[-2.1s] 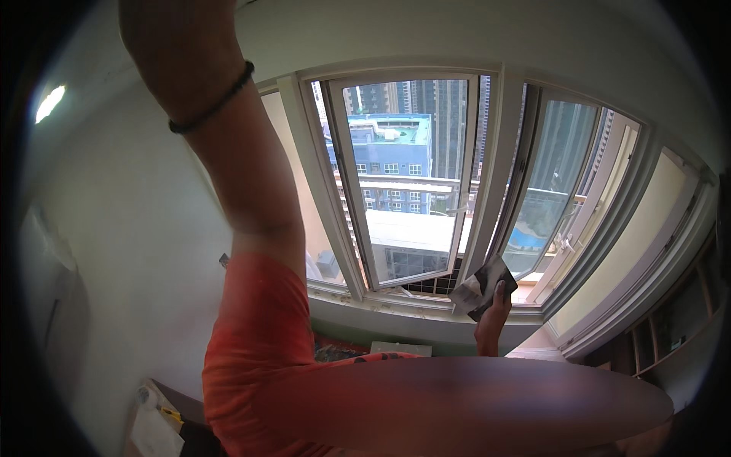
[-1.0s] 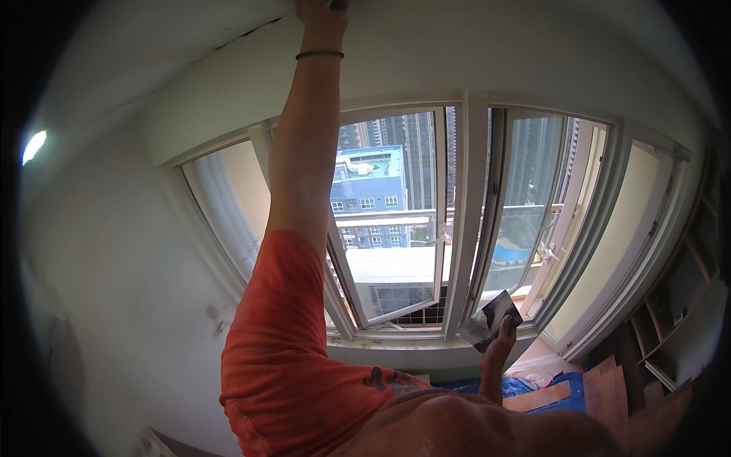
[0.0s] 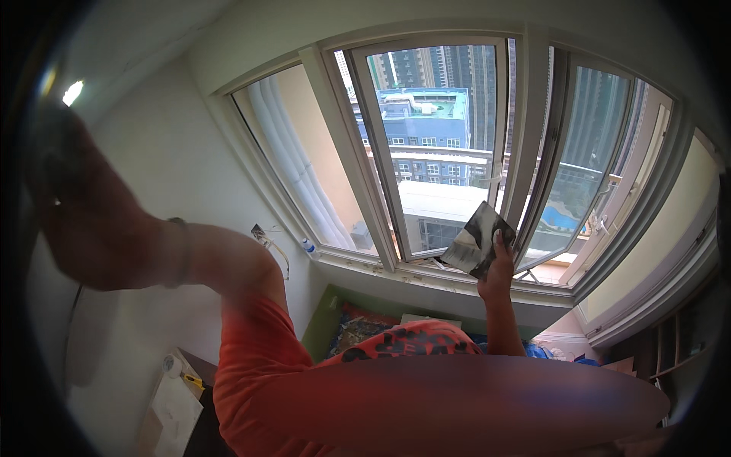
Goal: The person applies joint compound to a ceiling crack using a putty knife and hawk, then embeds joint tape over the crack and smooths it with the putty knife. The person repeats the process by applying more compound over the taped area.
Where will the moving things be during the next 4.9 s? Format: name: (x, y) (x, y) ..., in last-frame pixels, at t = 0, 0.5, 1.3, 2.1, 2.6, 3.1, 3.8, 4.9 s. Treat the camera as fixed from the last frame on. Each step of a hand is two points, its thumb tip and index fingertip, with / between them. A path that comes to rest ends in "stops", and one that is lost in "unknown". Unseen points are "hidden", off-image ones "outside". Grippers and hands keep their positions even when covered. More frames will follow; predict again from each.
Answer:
metal scraper plate with joint compound: (477, 241) (418, 230) (360, 187) (309, 180) (308, 199) (300, 222) (273, 307) (186, 393)
plain metal scraper blade: (51, 154) (397, 212) (320, 237) (302, 236) (306, 243) (326, 222) (267, 322) (378, 423)
right hand: (500, 234)/(492, 229) (412, 232)/(407, 226) (377, 182)/(372, 180) (314, 176)/(318, 179) (310, 199)/(305, 205) (311, 221)/(301, 237) (262, 296)/(261, 306) (173, 370)/(165, 358)

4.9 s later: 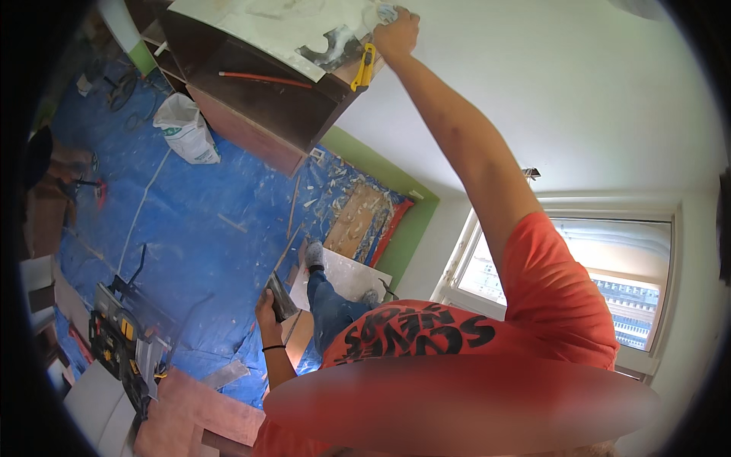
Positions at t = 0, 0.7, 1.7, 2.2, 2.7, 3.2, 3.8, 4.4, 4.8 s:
plain metal scraper blade: (281, 297) (259, 68) hidden hidden hidden hidden hidden hidden hidden
roll of white mesh joint tape: (385, 16) (452, 240) (444, 328) (468, 304) (564, 330) (625, 368) (708, 318) hidden hidden
left hand: (268, 288)/(271, 286) (239, 67)/(232, 63) (225, 56)/(223, 40) (439, 246)/(440, 214) (541, 334)/(549, 332) (605, 373)/(615, 372) unknown
right hand: (375, 23)/(396, 12) (445, 255)/(455, 251) (432, 325)/(432, 332) (462, 304)/(457, 301) (553, 343)/(571, 331) (618, 391)/(619, 393) unknown

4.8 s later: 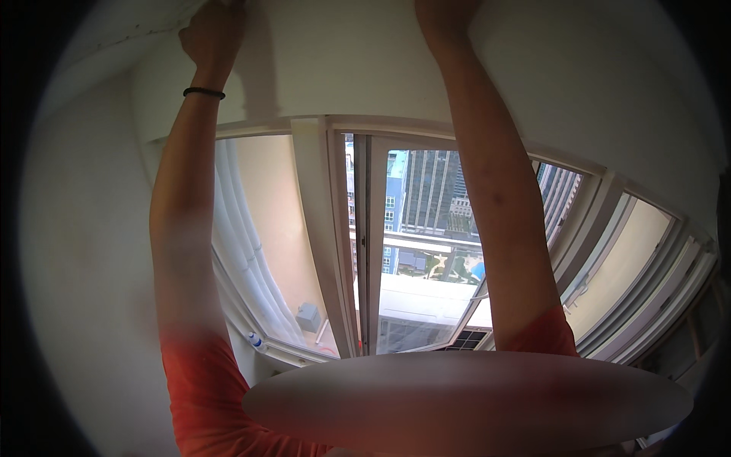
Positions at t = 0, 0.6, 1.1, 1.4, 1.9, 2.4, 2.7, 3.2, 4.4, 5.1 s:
left hand: outside/(220, 17) outside/(222, 9) outside/(218, 11) outside/(217, 17) outside/(224, 11) outside/(230, 5) outside/(227, 4) (249, 10)/(223, 11) (168, 31)/(154, 48) (168, 31)/(154, 41)

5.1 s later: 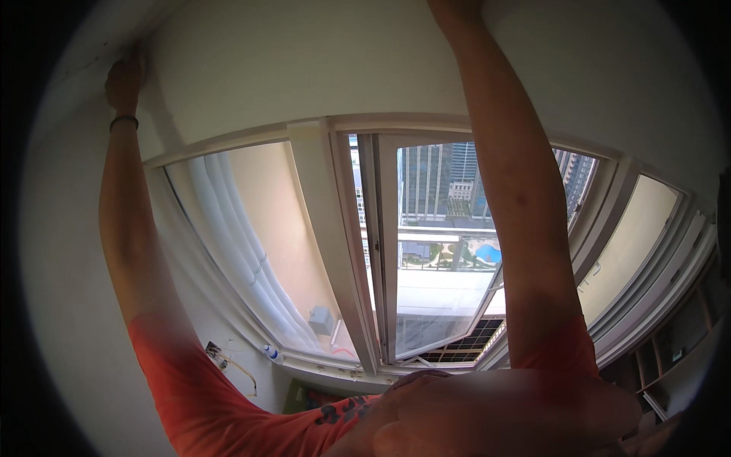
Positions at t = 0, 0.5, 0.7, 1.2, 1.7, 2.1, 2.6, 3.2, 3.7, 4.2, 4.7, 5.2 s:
roll of white mesh joint tape: (135, 63) (139, 60) (138, 61) (134, 63) (136, 65) (113, 160) (191, 357) outside outside (190, 454) (205, 448) (259, 420)
left hand: (142, 48)/(129, 60) (134, 57)/(120, 65) (142, 45)/(132, 64) (135, 54)/(120, 63) (145, 50)/(129, 60) (106, 145)/(98, 144) (214, 381)/(195, 365) outside outside outside unknown
right hand: outside outside outside outside outside (420, 233)/(435, 239) (296, 366)/(282, 350) outside outside outside/(191, 448) (208, 449)/(204, 441) (263, 422)/(255, 410)

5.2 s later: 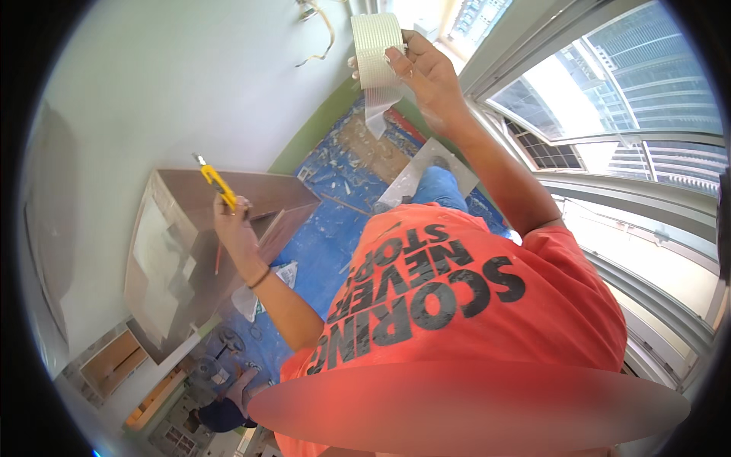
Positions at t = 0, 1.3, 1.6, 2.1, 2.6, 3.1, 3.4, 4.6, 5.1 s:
roll of white mesh joint tape: (378, 48) outside (643, 14) hidden hidden hidden (588, 15) (263, 159) (172, 256)
yellow utility knife: (218, 185) (444, 64) (445, 54) (440, 50) (425, 54) (422, 66) (215, 208) (171, 206) (171, 206)
strip of white mesh joint tape: hidden hidden hidden hidden hidden hidden hidden (361, 166) (309, 195)
left hand: (240, 198)/(223, 186) (443, 85)/(426, 87) (446, 70)/(426, 68) (444, 61)/(424, 63) (440, 67)/(418, 70) (443, 82)/(418, 48) (243, 219)/(227, 211) (228, 169)/(226, 165) (254, 174)/(259, 163)
right hand: (389, 51)/(376, 36) outside outside (479, 12)/outside (474, 26)/(434, 7) (473, 31)/(425, 9) (452, 29)/(421, 13) (353, 129)/(342, 112) (296, 183)/(279, 165)

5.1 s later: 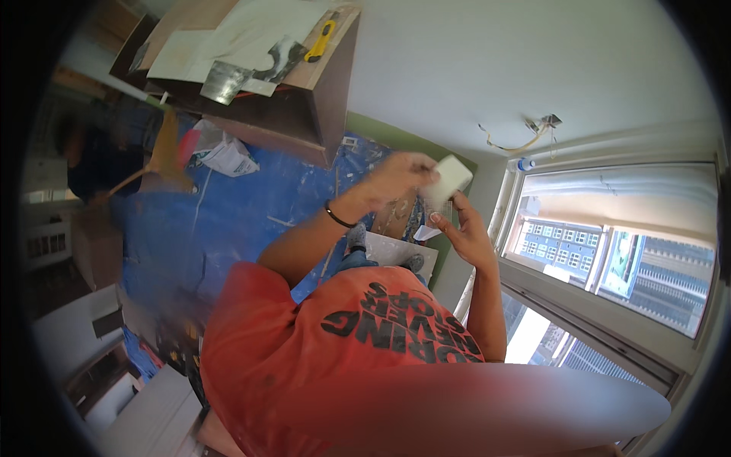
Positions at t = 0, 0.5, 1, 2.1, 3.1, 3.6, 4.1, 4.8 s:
roll of white mesh joint tape: (445, 181) (336, 5) (358, 8) hidden hidden hidden hidden hidden
strip of white mesh joint tape: (428, 228) (482, 256) (511, 230) (692, 351) hidden hidden hidden hidden
left hand: (433, 170)/(439, 166) (333, 8)/(330, 1) (511, 235)/(514, 228) (679, 337)/(688, 324) unknown
right hand: (437, 214)/(442, 188) (526, 263)/(536, 247) (499, 239)/(539, 218) unknown

